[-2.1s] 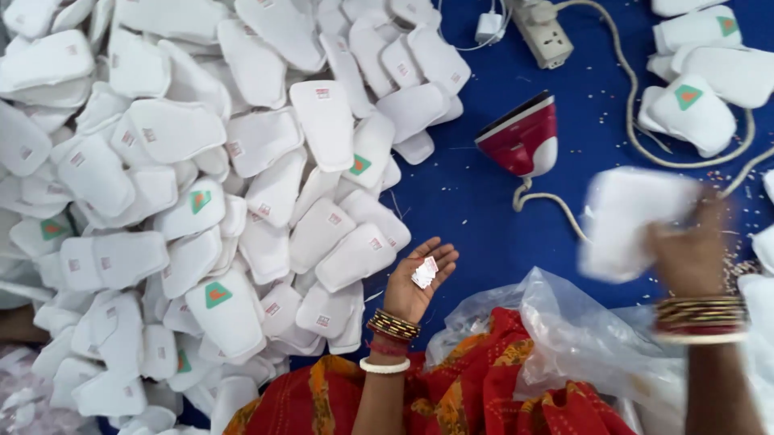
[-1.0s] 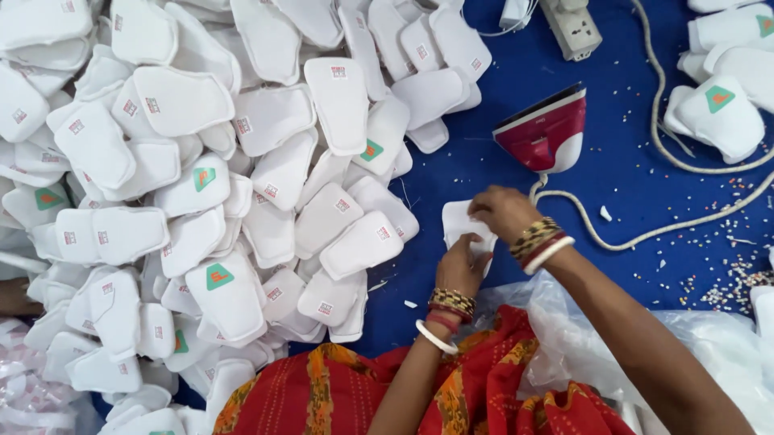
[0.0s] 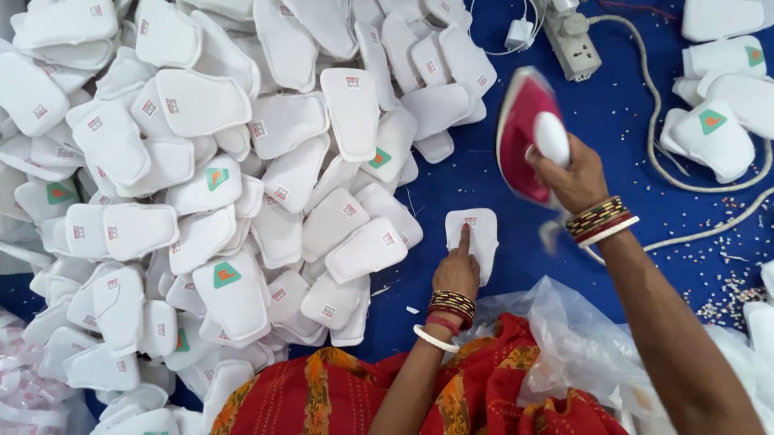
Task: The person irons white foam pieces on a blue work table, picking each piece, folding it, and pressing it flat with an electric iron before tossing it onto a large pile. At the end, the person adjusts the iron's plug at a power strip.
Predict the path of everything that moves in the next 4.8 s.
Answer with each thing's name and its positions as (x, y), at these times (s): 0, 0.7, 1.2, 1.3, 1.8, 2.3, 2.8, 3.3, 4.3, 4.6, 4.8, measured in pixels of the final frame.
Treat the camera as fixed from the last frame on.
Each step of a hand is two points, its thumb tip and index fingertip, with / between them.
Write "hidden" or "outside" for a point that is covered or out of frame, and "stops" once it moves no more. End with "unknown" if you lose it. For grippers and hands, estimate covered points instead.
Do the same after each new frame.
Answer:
pink and white electric iron: (532, 135) (503, 191) (495, 199) (496, 200) (505, 176) (558, 167) (559, 155) stops
white foam pad: hidden hidden hidden hidden hidden hidden outside (699, 256) (461, 239) stops
bunch of small white labels with red print: hidden hidden hidden hidden hidden (269, 180) (454, 289) (436, 270) (465, 265) (467, 265) hidden
left hand: (471, 257)/(464, 224) (474, 262)/(461, 239) (481, 266)/(446, 245) (481, 265)/(449, 248) (474, 268)/(452, 266) (267, 151)/(277, 142) (460, 283)/(471, 262) (440, 255)/(451, 245) (469, 268)/(464, 251) (460, 267)/(462, 249) (457, 259)/(456, 240)
right hand: (528, 161)/(538, 147) (466, 199)/(489, 186) (459, 210)/(481, 201) (464, 214)/(483, 202) (478, 179)/(500, 164) (591, 181)/(571, 192) outside unknown

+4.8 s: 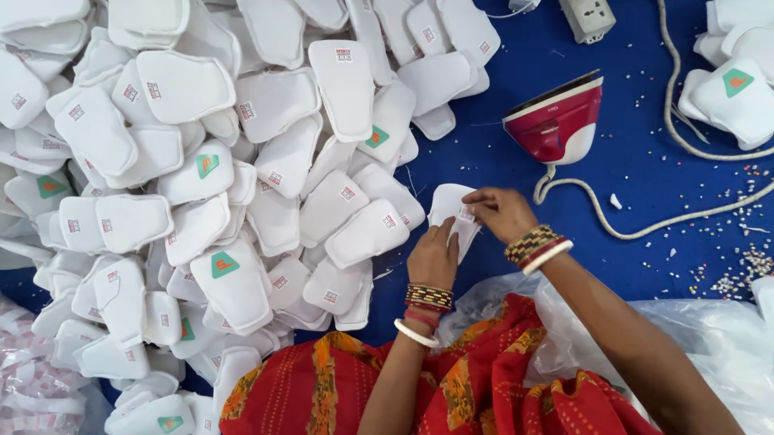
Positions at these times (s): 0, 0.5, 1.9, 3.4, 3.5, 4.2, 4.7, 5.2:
pink and white electric iron: (558, 120) (558, 120) (493, 165) (545, 119) (546, 125) (553, 129) stops
white foam pad: (455, 220) (451, 218) (455, 213) (178, 122) (80, 107) stops
white foam pad: hidden hidden hidden hidden hidden hidden (516, 202) (463, 212)
bunch of small white labels with red print: hidden hidden hidden hidden hidden (460, 274) (416, 259) (426, 265)
left hand: (454, 236)/(452, 217) (454, 239)/(453, 202) (450, 239)/(433, 216) (224, 201)/(227, 179) (171, 192)/(173, 165) (465, 264)/(468, 237) (409, 239)/(428, 227) (420, 241)/(434, 233)
right hand: (470, 209)/(464, 200) (462, 194)/(456, 190) (452, 181)/(480, 172) (584, 116)/(558, 131) (589, 124)/(564, 139) unknown

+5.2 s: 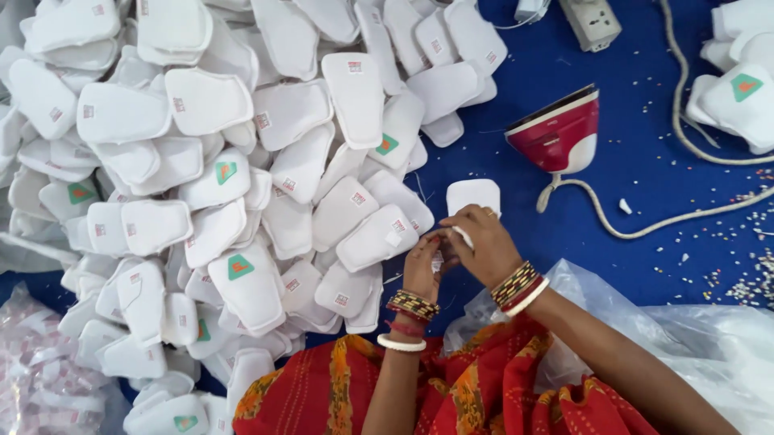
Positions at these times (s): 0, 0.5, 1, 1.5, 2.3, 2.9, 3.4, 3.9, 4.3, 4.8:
pink and white electric iron: (558, 133) (558, 133) (558, 133) (558, 133) (524, 129) (503, 157) (491, 168) (514, 172) (584, 132) (597, 144)
white foam pad: (473, 210) (473, 210) (476, 209) (471, 208) (474, 210) (474, 209) (476, 210) (478, 216) (274, 66) hidden
left hand: (431, 238)/(445, 231) (435, 262)/(429, 245) (470, 238)/(464, 230) (477, 234)/(468, 192) (473, 236)/(468, 190) (468, 236)/(465, 211) (472, 234)/(447, 221) (474, 239)/(456, 240) (319, 157)/(315, 143) (439, 242)/(445, 217)
right hand: (451, 234)/(445, 222) (371, 251)/(356, 239) (471, 187)/(462, 174) (483, 207)/(466, 185) (513, 145)/(540, 129) (463, 169)/(488, 155) (453, 178)/(477, 164) (479, 177)/(501, 158) (638, 116)/(609, 144) (741, 197)/(730, 193)

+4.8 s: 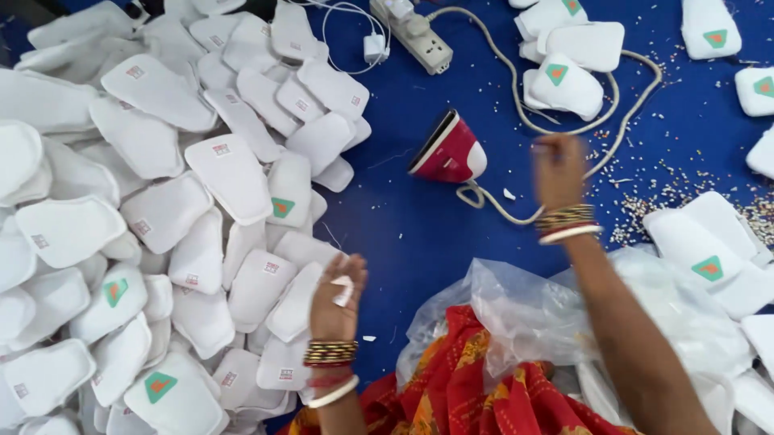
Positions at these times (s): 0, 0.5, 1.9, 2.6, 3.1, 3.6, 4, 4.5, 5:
pink and white electric iron: (449, 150) (449, 150) (449, 150) (404, 139) (402, 205) (403, 208) (402, 210) (363, 146) (426, 139)
white foam pad: hidden hidden (372, 248) (366, 249) (363, 247) (364, 239) (365, 240) (350, 230) outside
bunch of small white labels with red print: (342, 290) (347, 297) hidden hidden hidden hidden hidden hidden (217, 276)
left hand: (338, 282)/(338, 256) (341, 283)/(349, 270) (388, 254)/(384, 234) (404, 259)/(383, 232) (395, 258)/(368, 238) (396, 246)/(360, 236) (389, 246)/(356, 251) (350, 247)/(340, 257) (212, 260)/(208, 237)

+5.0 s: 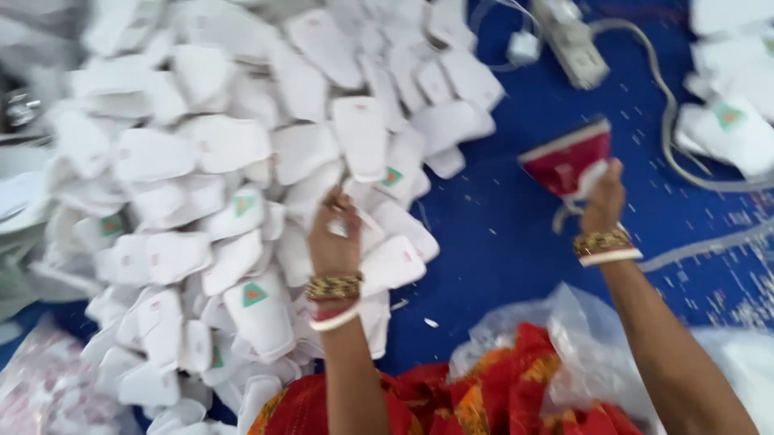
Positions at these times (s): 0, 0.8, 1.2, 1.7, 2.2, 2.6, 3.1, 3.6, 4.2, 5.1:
pink and white electric iron: (570, 161) (564, 158) (564, 158) (564, 158) (564, 158) (564, 158) (564, 158) (537, 147) (506, 190) (519, 214)
white foam pad: hidden hidden (515, 263) (476, 236) (484, 242) stops
bunch of small white labels with red print: (339, 227) (448, 282) (435, 279) (441, 279) hidden hidden hidden hidden hidden hidden
left hand: (341, 212)/(342, 191) (453, 272)/(454, 245) (425, 256)/(446, 241) (421, 251)/(454, 242) (495, 260)/(482, 253) (481, 265)/(476, 233) (483, 270)/(473, 217) (481, 270)/(472, 220) (476, 268)/(473, 233) (482, 262)/(464, 261)

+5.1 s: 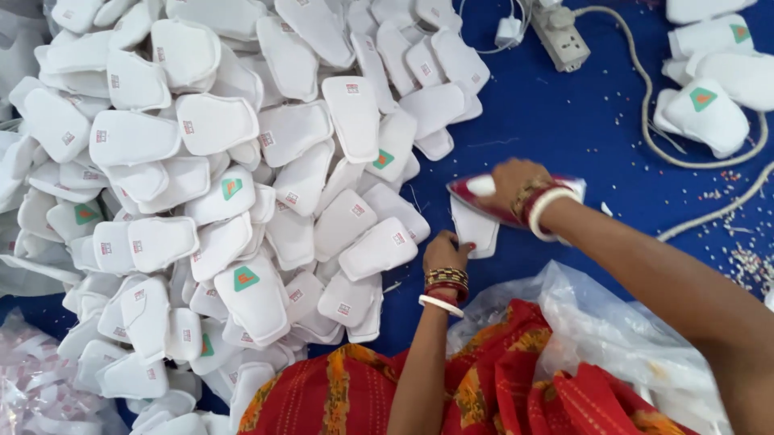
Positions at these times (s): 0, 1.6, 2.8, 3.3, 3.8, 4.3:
pink and white electric iron: (513, 198) (568, 130) (568, 130) (568, 130) (568, 130) (556, 119)
left hand: (474, 246)/(456, 245) (451, 259)/(454, 237) (472, 245)/(458, 232) (471, 248)/(470, 222) (473, 251)/(465, 211) (474, 248)/(466, 210)

